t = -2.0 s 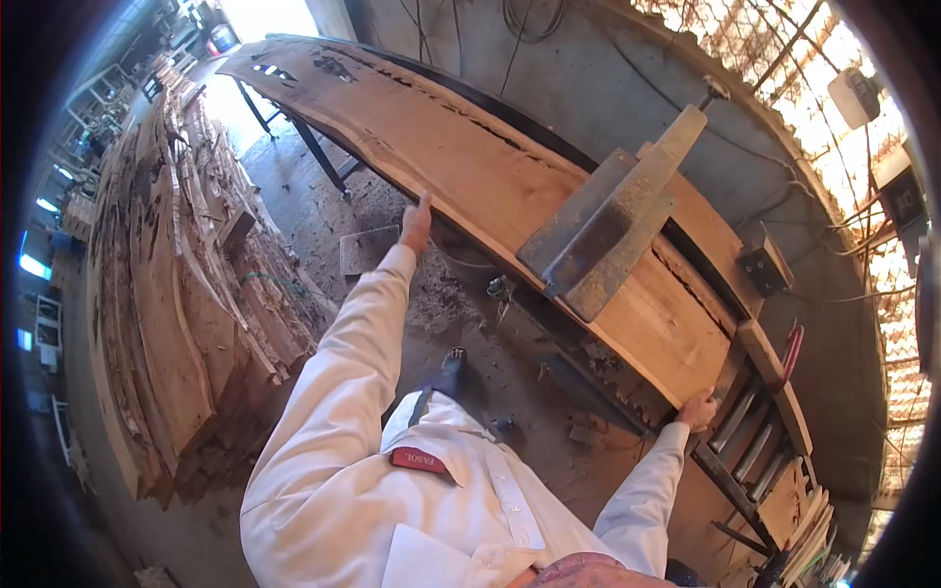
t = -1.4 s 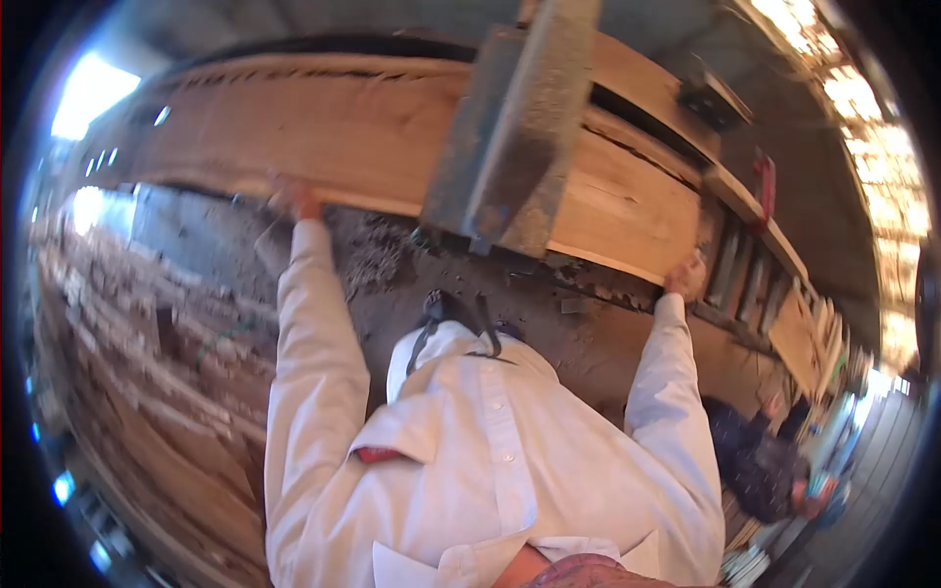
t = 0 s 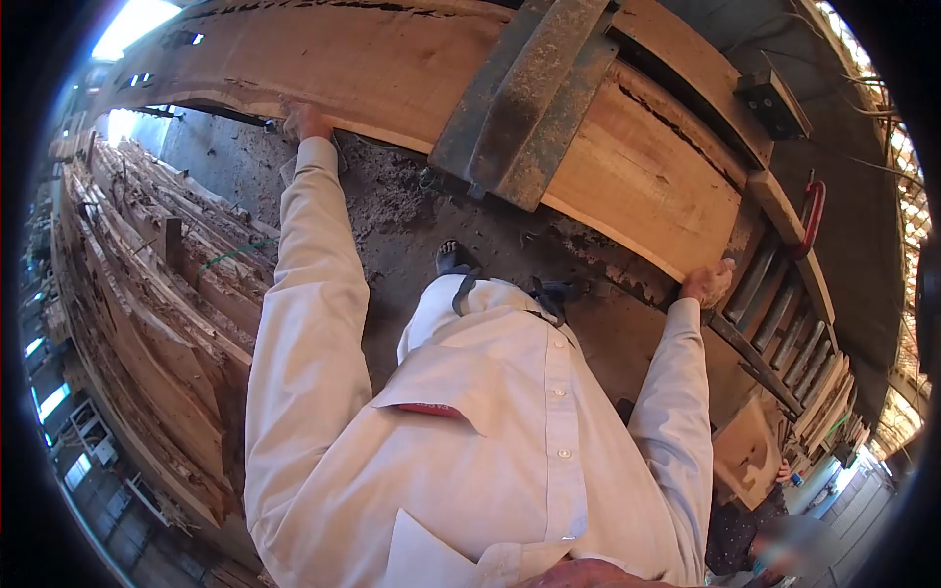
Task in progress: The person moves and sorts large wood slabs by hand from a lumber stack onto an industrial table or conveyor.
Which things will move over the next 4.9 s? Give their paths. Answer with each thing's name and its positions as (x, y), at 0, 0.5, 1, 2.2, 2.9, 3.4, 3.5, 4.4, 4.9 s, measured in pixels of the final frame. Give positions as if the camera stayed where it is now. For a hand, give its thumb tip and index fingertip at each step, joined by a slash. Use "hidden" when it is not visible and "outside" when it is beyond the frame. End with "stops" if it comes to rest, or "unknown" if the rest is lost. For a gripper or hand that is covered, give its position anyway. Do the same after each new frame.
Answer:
long live-edge wood slab: (316, 59) (325, 56) (317, 52) (319, 56) (359, 73) (344, 71) (334, 71) (317, 68) (300, 70)
left hand: (315, 110)/(285, 95) (322, 107)/(294, 94) (323, 108)/(288, 95) (291, 94)/(307, 115) (306, 87)/(315, 116) (284, 95)/(298, 121) (279, 97)/(295, 122) (285, 102)/(314, 117) (287, 99)/(310, 106)
right hand: (732, 260)/(723, 265) (731, 257)/(725, 264) (731, 259)/(724, 265) (710, 239)/(718, 262) (708, 239)/(702, 259) (696, 258)/(697, 278) (693, 258)/(695, 278) (691, 246)/(716, 270) (695, 241)/(707, 265)

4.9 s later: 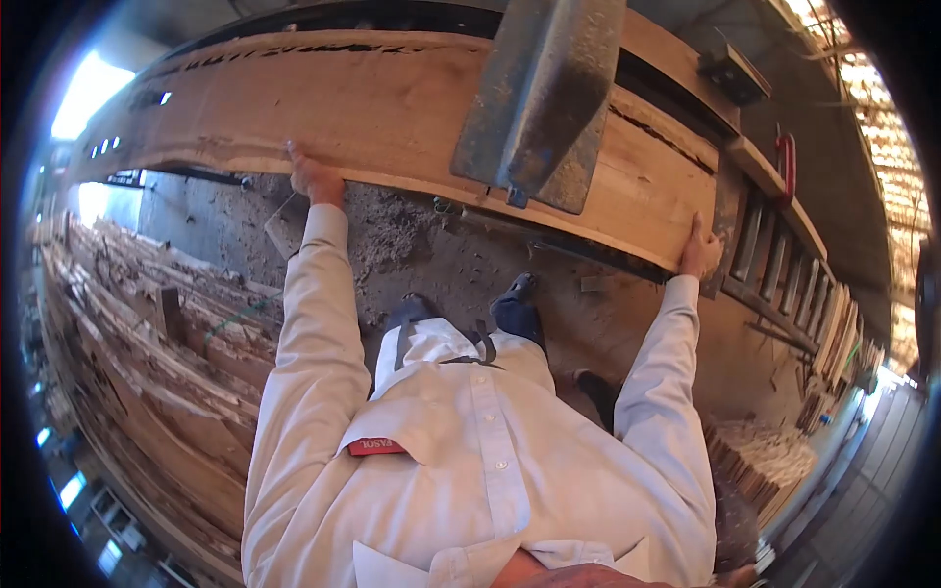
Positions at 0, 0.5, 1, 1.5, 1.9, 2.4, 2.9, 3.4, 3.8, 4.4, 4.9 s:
long live-edge wood slab: (301, 106) (271, 109) (274, 98) (268, 90) (269, 84) (273, 89) (276, 83) (262, 86) (270, 73) (250, 96) (257, 102)
short rectangular wood board: hidden (627, 219) (628, 236) (664, 269) (678, 275) (670, 299) (749, 362) (796, 341) (787, 294) (779, 299) (779, 299)
narrow bark-edged wood strip: hidden (670, 154) (678, 190) (737, 218) (737, 218) (737, 218) (737, 218) (737, 218) (737, 218) (729, 200) (725, 294)
left hand: (288, 140)/(308, 147) (262, 143)/(292, 154) (297, 143)/(276, 137) (296, 143)/(274, 129) (278, 144)/(260, 135) (271, 133)/(266, 126) (270, 139)/(266, 136) (272, 135)/(264, 133) (275, 135)/(265, 127) (297, 156)/(269, 150) (277, 138)/(280, 160)
right hand: (696, 214)/(709, 235) (683, 240)/(685, 261) (658, 317)/(652, 313) (714, 358)/(706, 360) (724, 360)/(714, 357) (697, 391)/(691, 379) (741, 459)/(742, 445) (785, 386)/(781, 376) (760, 300)/(752, 294) (699, 239)/(721, 230) (721, 287)/(716, 274)

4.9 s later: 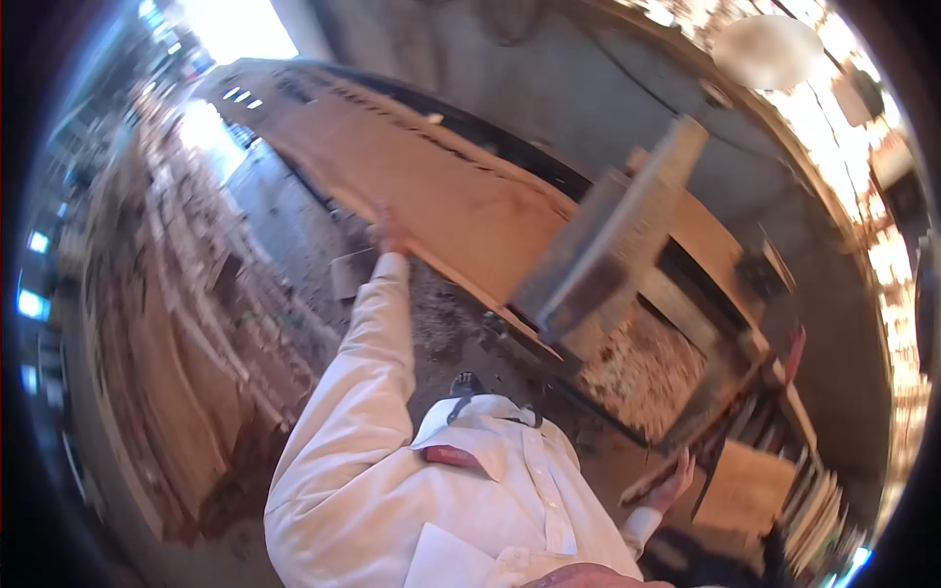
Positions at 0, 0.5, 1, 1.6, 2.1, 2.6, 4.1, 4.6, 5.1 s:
narrow bark-edged wood strip: (684, 456) (730, 514) (712, 535) (687, 541) (691, 539) (701, 537) (701, 523) (750, 500) (790, 514)
left hand: (391, 204)/(384, 220) (395, 202)/(379, 192) (391, 205)/(387, 186) (394, 205)/(389, 181) (392, 206)/(393, 177) (399, 202)/(396, 175) (395, 202)/(379, 190) (398, 202)/(380, 195) (399, 196)/(387, 195)
right hand: (687, 454)/(688, 444) (698, 521)/(699, 479) (688, 531)/(684, 497) (673, 535)/(657, 529) (674, 527)/(664, 527) (671, 517)/(669, 514) (667, 510)/(667, 494) (733, 486)/(735, 482) (682, 441)/(697, 444)

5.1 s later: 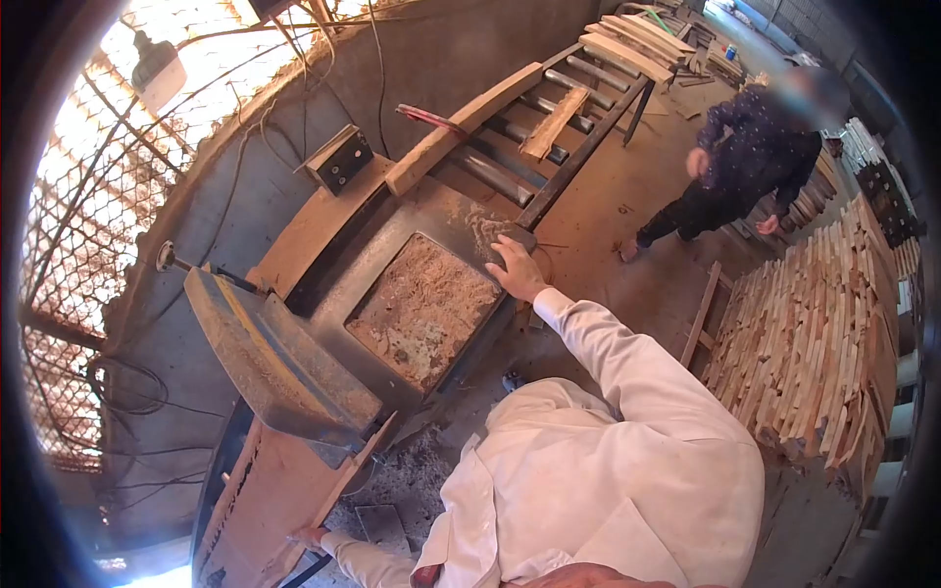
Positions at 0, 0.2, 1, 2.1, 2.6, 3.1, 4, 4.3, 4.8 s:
long live-edge wood slab: (262, 517) (264, 522) (267, 519) (284, 471) (284, 464) (279, 460) (269, 441) (284, 458) (292, 460)
left hand: (287, 527)/(290, 533) (289, 529)/(290, 523) (304, 523)/(310, 514) (389, 426)/(388, 420) (405, 399)/(407, 393) (415, 382)/(424, 379) (402, 351)/(421, 345) stops
right hand: (489, 264)/(496, 241) (481, 257)/(492, 232) (482, 237)/(486, 221) (487, 212)/(481, 219) (471, 272)/(461, 249) (465, 264)/(461, 247) (452, 226)/(450, 220) (451, 234)/(452, 227) (440, 232)/(447, 227)

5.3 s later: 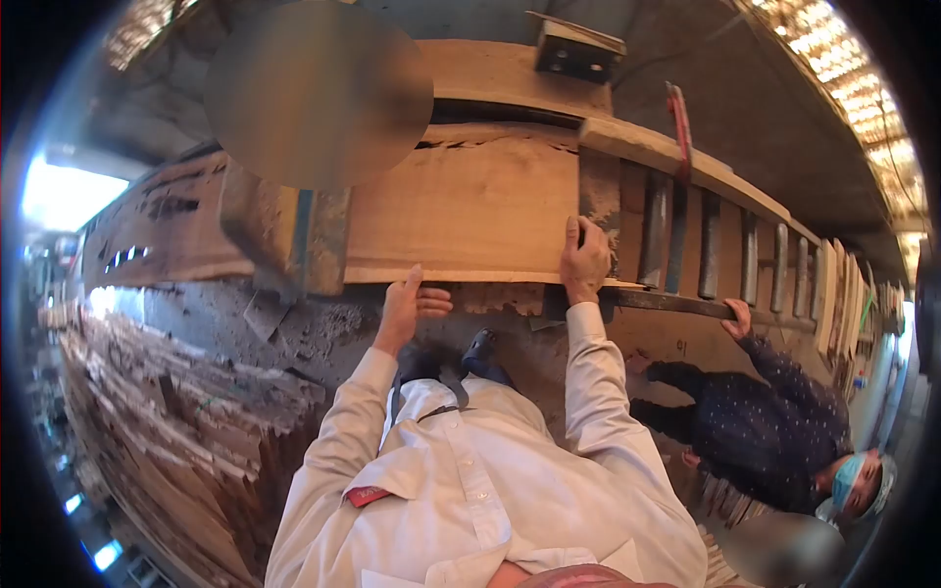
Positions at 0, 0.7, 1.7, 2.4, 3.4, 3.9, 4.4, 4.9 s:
long live-edge wood slab: (235, 213) (251, 218) (240, 233) (243, 237) (234, 236) (227, 243) (232, 236) (227, 227)
left hand: (415, 266)/(434, 279) (423, 364)/(435, 372) (416, 426)/(420, 430) (410, 458)/(414, 461) (399, 470)/(403, 473) (395, 471)/(399, 474) stops

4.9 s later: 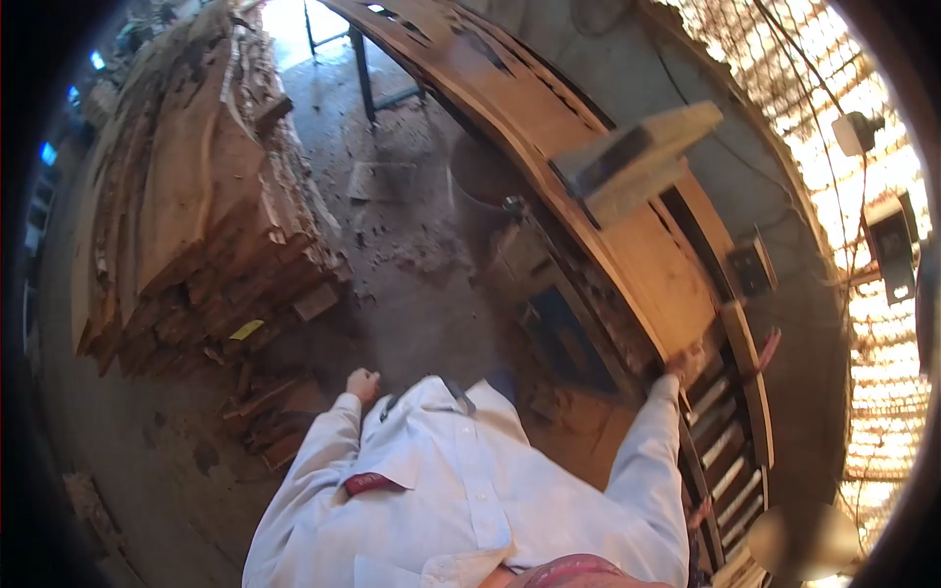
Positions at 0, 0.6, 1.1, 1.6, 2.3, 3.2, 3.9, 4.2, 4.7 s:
long live-edge wood slab: (529, 110) (536, 111) (520, 112) (470, 114) (482, 122) (444, 138) (440, 141) (433, 142) (435, 174)
left hand: (379, 374)/(376, 383) (383, 364)/(376, 371) (385, 287)/(377, 296) (434, 159)/(451, 175) (440, 184)/(449, 188) (392, 210)/(402, 218) (392, 213)/(408, 223) (392, 231)/(406, 239) (375, 208)/(377, 180)
right hand: (696, 338)/(697, 343) (694, 340)/(694, 346) (671, 342)/(676, 363) (620, 352)/(631, 374) (586, 375)/(588, 395) (532, 535)/(542, 542) (551, 457)/(555, 436) (576, 461)/(578, 438) (590, 470)/(589, 448)

